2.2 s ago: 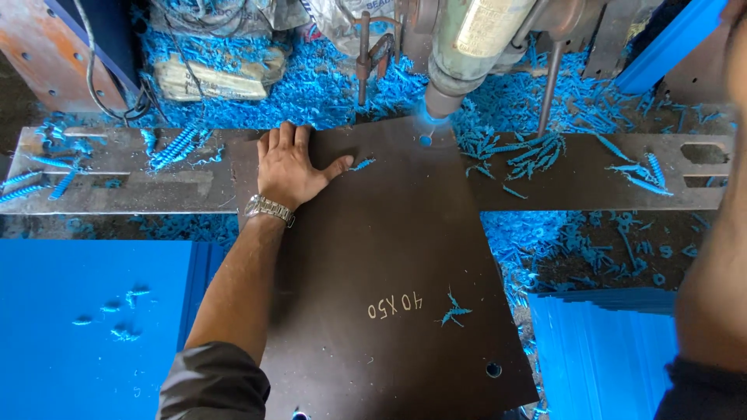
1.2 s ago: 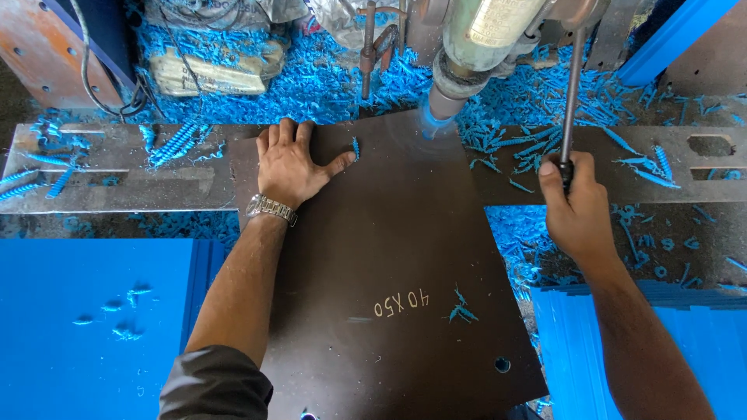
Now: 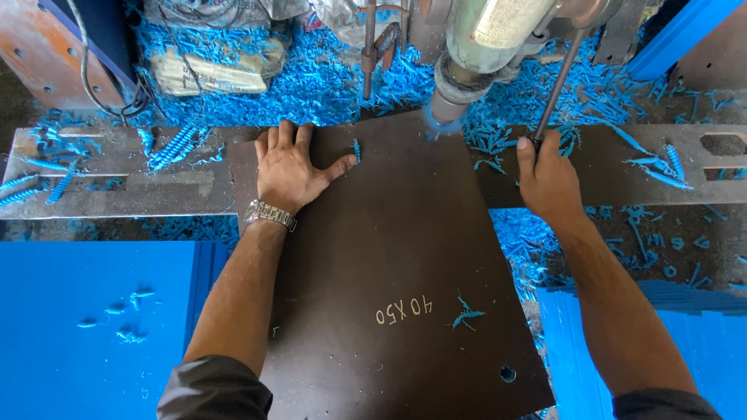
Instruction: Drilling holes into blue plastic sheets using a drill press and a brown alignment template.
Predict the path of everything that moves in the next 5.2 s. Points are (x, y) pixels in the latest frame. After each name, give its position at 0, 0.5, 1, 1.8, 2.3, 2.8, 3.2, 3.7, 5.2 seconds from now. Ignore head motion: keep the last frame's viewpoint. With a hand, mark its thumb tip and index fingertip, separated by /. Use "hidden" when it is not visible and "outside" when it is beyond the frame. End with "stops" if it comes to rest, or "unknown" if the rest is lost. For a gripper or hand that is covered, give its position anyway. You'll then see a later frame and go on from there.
drill press feed handle: (567, 61) (568, 58) (570, 43) (576, 30) (604, 20) (621, 24) (617, 30) (613, 34) hidden
right hand: (520, 143)/(536, 143) (520, 131)/(541, 127) (513, 118)/(536, 119) (509, 101)/(548, 87) (518, 91)/(549, 60) (509, 78)/(516, 62) (492, 55)/(512, 26) (509, 27)/(527, 1) unknown

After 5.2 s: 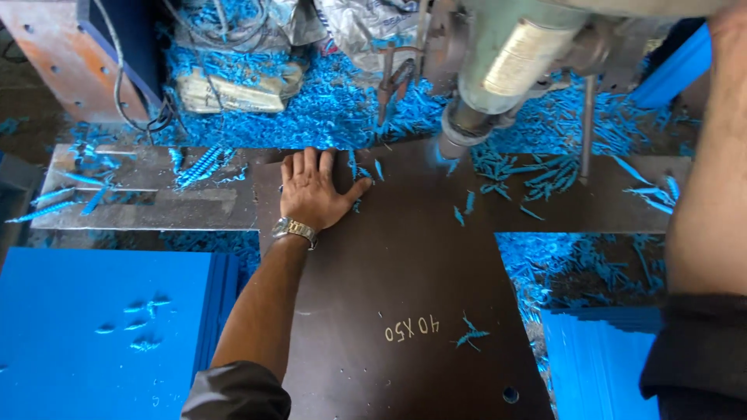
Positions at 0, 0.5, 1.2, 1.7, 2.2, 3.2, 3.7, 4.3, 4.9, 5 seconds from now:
brown template board marked 40X50: (394, 292) (398, 295) (391, 296) (392, 296) (394, 300) (397, 303) (392, 303) (346, 326) (356, 302) (369, 300)
drill press feed handle: hidden hidden (606, 44) (607, 45) (617, 54) (615, 73) (618, 77) (619, 86) stops
left hand: (370, 184)/(331, 148) (371, 186)/(331, 152) (367, 187)/(327, 152) (369, 188)/(328, 151) (369, 187)/(328, 150) (373, 189)/(333, 151) (370, 189)/(329, 149) (297, 224)/(252, 186) (266, 249)/(209, 236) (271, 257)/(215, 247)

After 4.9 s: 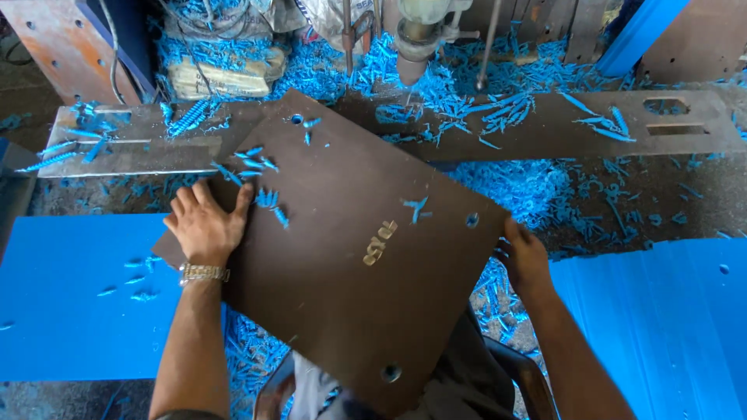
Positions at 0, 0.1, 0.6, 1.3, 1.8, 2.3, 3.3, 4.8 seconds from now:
brown template board marked 40X50: (333, 239) (343, 234) (382, 251) (402, 265) (407, 262) (410, 270) (401, 268) (411, 268)
left hand: (250, 190)/(202, 185) (255, 196)/(207, 193) (272, 258)/(232, 275) (285, 295)/(249, 297) (272, 289)/(265, 301) (273, 301)/(262, 309) (268, 304)/(262, 305) (349, 210)/(330, 175)
right hand: (507, 228)/(498, 223) (515, 211)/(498, 212) (513, 170)/(503, 187) (526, 238)/(534, 253) (536, 233)/(525, 231) (543, 244)/(538, 246) (535, 241)/(541, 251) (517, 248)/(543, 241)

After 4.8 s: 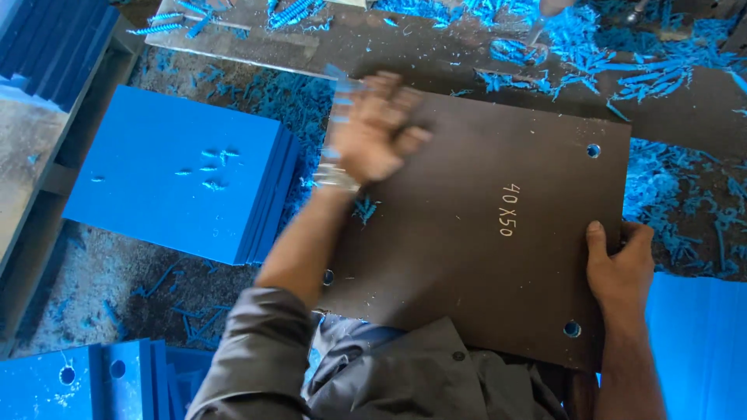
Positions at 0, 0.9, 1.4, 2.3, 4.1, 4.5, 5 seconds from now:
brown template board marked 40X50: (465, 219) (457, 217) (463, 219) (459, 218) hidden (743, 214) (672, 215)
blue plastic sheet with corner holes: hidden hidden hidden hidden (438, 230) (427, 230) (418, 238)
left hand: (423, 139)/(414, 96) (344, 116)/(332, 131) (407, 254)/(407, 207) (319, 217)/(305, 213) (336, 182)/(334, 174) (305, 205)/(299, 205) (296, 212)/(289, 215)
right hand: (593, 225)/(626, 226) (589, 226)/(619, 227) (589, 227)/(620, 231) (617, 221)/(602, 221) unknown

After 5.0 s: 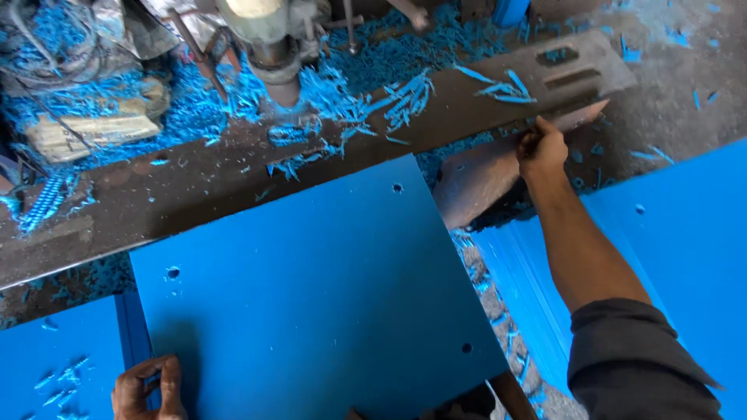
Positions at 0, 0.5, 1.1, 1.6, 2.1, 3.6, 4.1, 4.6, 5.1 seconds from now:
blue plastic sheet with corner holes: (315, 306) (309, 307) (314, 294) (305, 299) (308, 295) (315, 316) (426, 319) (573, 351) (679, 350)
left hand: (173, 359)/(167, 366) (296, 346)/(279, 324) (195, 267)/(163, 247) (173, 256)/(156, 247) (197, 241)/(174, 237) (185, 383)/(187, 371) (261, 337)/(263, 309) (466, 231)/(451, 241) (551, 176)/(515, 177)
right hand: (541, 117)/(541, 129) (510, 136)/(503, 146) (411, 207)/(433, 172) (411, 204)/(436, 173) (414, 205)/(437, 175) (453, 276)/(451, 253) (587, 388)/(570, 352) outside outside

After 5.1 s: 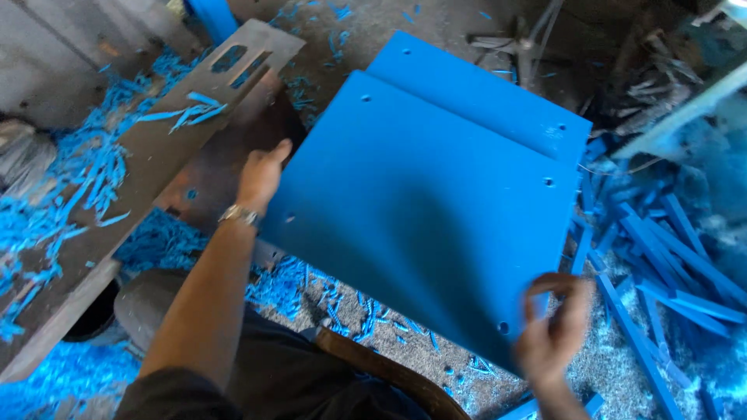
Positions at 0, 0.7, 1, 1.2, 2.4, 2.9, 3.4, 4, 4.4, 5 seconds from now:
blue plastic sheet with corner holes: (426, 210) (452, 195) (465, 168) (465, 168) (465, 168) hidden hidden hidden hidden hidden
left hand: (283, 143)/(272, 161) (296, 146)/(284, 148) (244, 227)/(245, 221) (213, 291)/(222, 281) outside outside outside outside outside outside
right hand: (532, 299)/(530, 292) (339, 297)/(343, 290) (349, 262)/(354, 260) (364, 252)/(374, 254) outside outside outside outside outside outside

